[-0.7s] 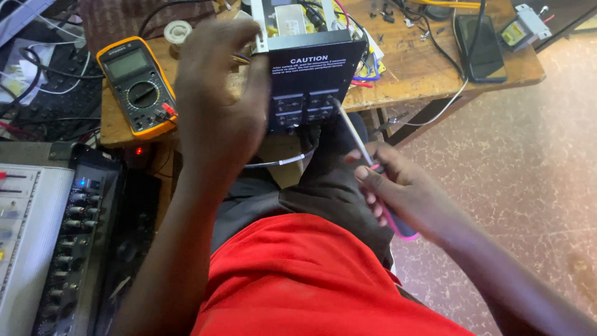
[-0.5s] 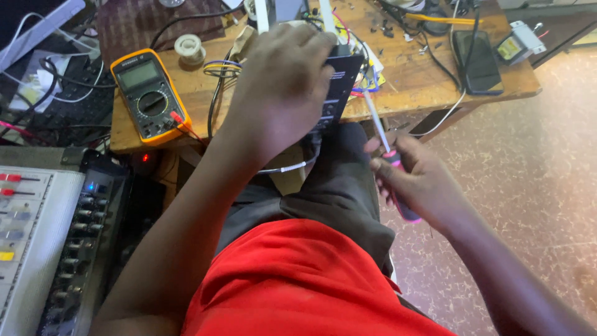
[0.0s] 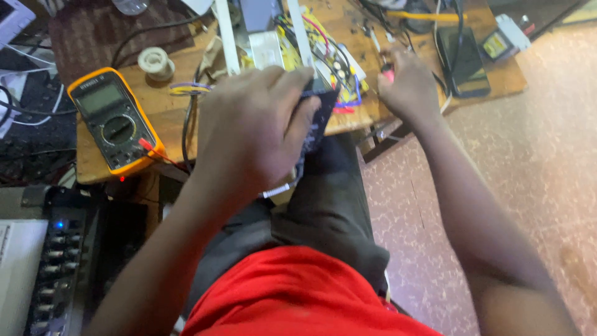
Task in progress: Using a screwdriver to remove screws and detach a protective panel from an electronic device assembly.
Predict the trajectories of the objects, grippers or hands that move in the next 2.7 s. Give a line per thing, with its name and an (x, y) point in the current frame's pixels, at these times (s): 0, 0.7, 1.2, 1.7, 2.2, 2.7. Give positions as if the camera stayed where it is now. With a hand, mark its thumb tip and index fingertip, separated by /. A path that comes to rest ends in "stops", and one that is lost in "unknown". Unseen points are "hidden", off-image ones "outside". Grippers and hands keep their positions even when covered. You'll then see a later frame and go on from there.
pink-handled screwdriver: (386, 67) (381, 53) stops
open metal device chassis with black panel: (271, 65) (258, 23) (255, 13) (254, 10) (249, 8) (249, 10)
left hand: (314, 104)/(308, 73) (228, 52)/(241, 58) (229, 51)/(239, 62) (238, 68)/(246, 65) (237, 76)/(248, 69) outside
right hand: (386, 78)/(384, 51) (307, 50)/(293, 57) (300, 40)/(289, 57) (297, 51)/(290, 58) (297, 53)/(287, 58) outside

